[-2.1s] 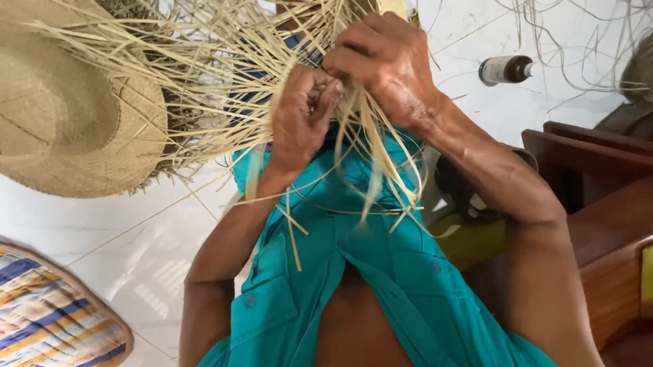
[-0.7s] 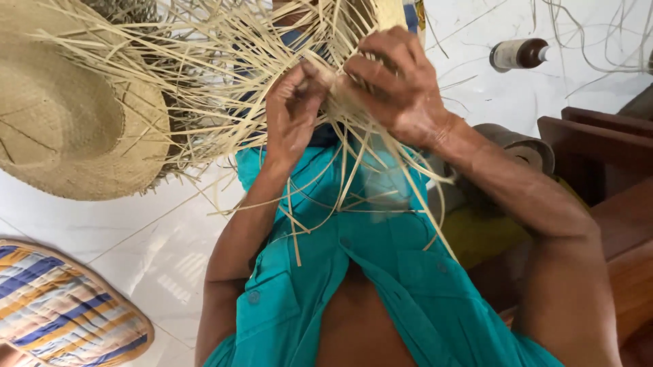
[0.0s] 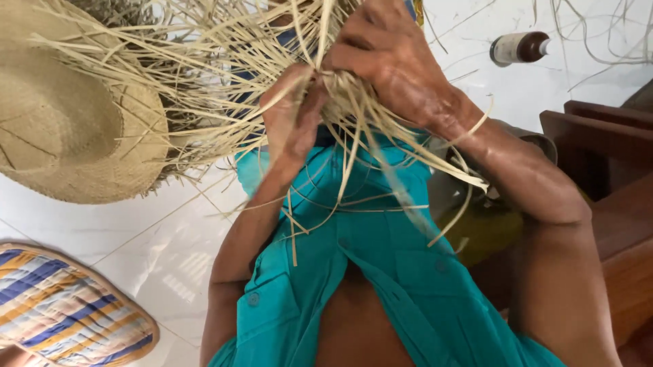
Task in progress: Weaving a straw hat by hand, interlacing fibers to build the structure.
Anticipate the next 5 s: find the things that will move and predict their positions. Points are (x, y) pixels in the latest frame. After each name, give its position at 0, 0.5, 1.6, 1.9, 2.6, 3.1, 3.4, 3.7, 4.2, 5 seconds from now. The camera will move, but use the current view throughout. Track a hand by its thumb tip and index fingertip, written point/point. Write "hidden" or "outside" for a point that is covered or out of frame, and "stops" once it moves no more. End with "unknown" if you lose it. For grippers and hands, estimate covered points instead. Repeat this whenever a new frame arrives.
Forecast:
left hand: (327, 87)/(327, 75) (329, 83)/(324, 80) (343, 91)/(335, 71) (326, 77)/(333, 76) (338, 105)/(345, 77) (334, 121)/(341, 64) (340, 96)/(348, 83) (343, 85)/(348, 67) (348, 92)/(342, 75) (355, 87)/(353, 61)
right hand: (318, 85)/(331, 71) (322, 73)/(330, 69) (334, 72)/(327, 47) (350, 81)/(346, 76) (369, 63)/(351, 38) (346, 65)/(360, 54) (341, 66)/(323, 31) (350, 77)/(354, 71) (339, 73)/(343, 65) (337, 56)/(347, 49)

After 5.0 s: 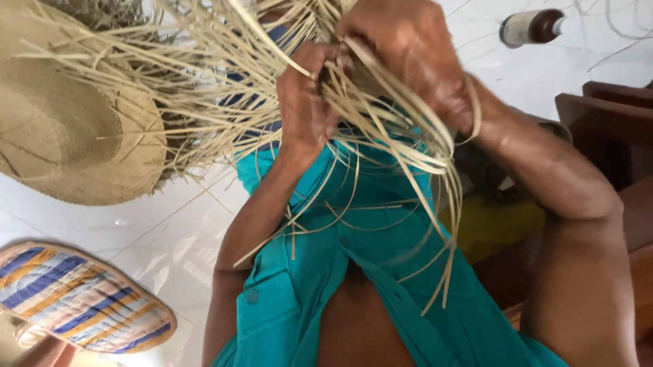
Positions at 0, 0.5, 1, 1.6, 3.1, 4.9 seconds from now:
partly woven straw hat with loose fibers: (322, 53) (326, 50) (324, 53) (328, 49) (326, 45) (338, 47)
left hand: (353, 80)/(349, 53) (344, 60)/(350, 64) (345, 60)/(343, 38) (324, 59)/(330, 38) (327, 12)/(304, 49) (364, 31)/outside
right hand: (333, 48)/(343, 40) (369, 73)/(355, 63) (339, 45)/(349, 35) (361, 57)/(360, 40) (491, 86)/(444, 62) outside

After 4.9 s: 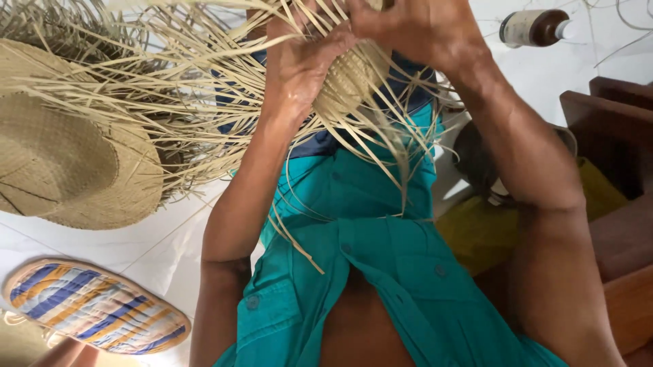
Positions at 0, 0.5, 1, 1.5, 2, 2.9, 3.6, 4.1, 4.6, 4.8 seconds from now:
partly woven straw hat with loose fibers: (332, 56) (336, 52) (340, 60) (336, 56) (337, 59) (337, 58) (344, 58) (342, 43) (346, 58) (346, 59)
left hand: (355, 40)/outside (361, 35)/(351, 7) (359, 43)/(340, 7) (351, 46)/(316, 23) (355, 42)/(343, 16) (352, 42)/(344, 20) (359, 55)/(344, 33) (345, 59)/(329, 23) (360, 54)/(347, 51) (358, 63)/(351, 45)

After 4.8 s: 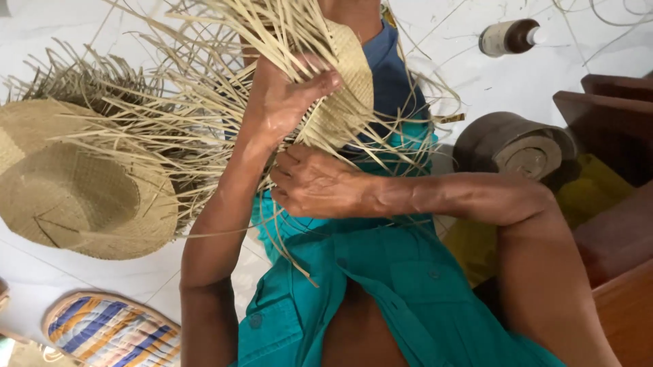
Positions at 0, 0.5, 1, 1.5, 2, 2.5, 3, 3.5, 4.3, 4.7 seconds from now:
partly woven straw hat with loose fibers: (324, 82) (327, 82) (322, 81) (319, 79) (307, 84) (315, 80) (316, 75) (300, 83) (305, 77) (302, 83)
left hand: (335, 83)/(328, 69) (343, 71)/(336, 72) (302, 126)/(304, 104) (299, 126)/(304, 120) (305, 118)/(309, 109) (308, 122)/(308, 119) (308, 118)/(310, 114) (314, 120)/(312, 110) (305, 108)/(307, 108) (307, 111)/(303, 104)
right hand: (292, 184)/(292, 182) (285, 189)/(286, 185) (295, 185)/(295, 183) (285, 207)/(278, 208) (347, 68)/(327, 70) (366, 50)/(331, 42) (373, 91)/(319, 99) (316, 100)/(325, 101) (320, 111)/(318, 108) (299, 92)/(298, 77)

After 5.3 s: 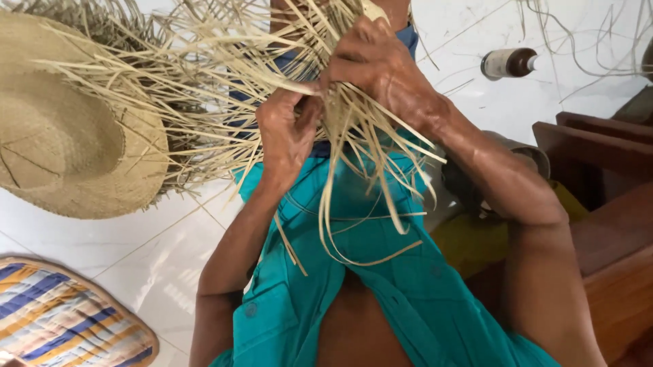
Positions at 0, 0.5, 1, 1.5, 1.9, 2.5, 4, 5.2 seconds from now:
left hand: (316, 110)/(318, 97) (321, 96)/(325, 97) (325, 104)/(319, 100) (317, 104)/(324, 95) (324, 100)/(324, 102) (324, 104)/(326, 101) (331, 92)/(339, 89) (342, 112)/(331, 114)
right hand: (329, 93)/(327, 91) (334, 106)/(324, 99) (324, 77)/(321, 79) (336, 99)/(327, 72) (337, 102)/(331, 91) (334, 100)/(335, 87) (350, 92)/(339, 86) (338, 75)/(342, 61)

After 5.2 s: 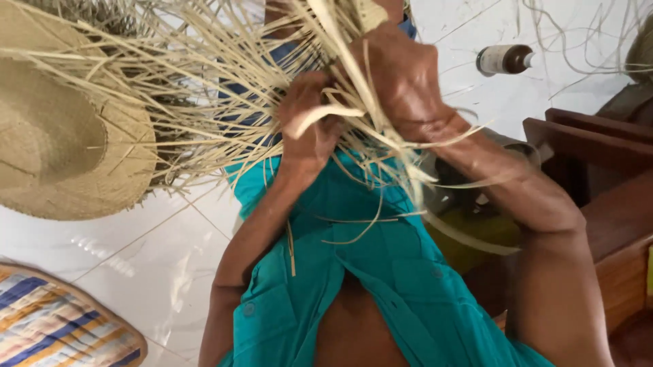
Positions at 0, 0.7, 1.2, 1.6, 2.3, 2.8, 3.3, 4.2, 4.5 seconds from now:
partly woven straw hat with loose fibers: (321, 66) (329, 65) (332, 64) (338, 65) (337, 69) (337, 73) (340, 73) (343, 71) (347, 62)
left hand: (343, 108)/(331, 110) (350, 106)/(352, 80) (341, 110)/(350, 75) (351, 89)/(357, 86) (356, 97)/(360, 82) (356, 102)/(356, 83) (345, 110)/(351, 80) (343, 126)/(358, 72) (340, 58)/(351, 49)
right hand: (342, 69)/(347, 55) (349, 79)/(359, 81) (357, 78)/(357, 64) (359, 97)/(370, 76) (362, 80)/(366, 75) (355, 76)/(358, 66) (371, 97)/(369, 90) (368, 83)/(368, 74) (386, 142)/(338, 93)

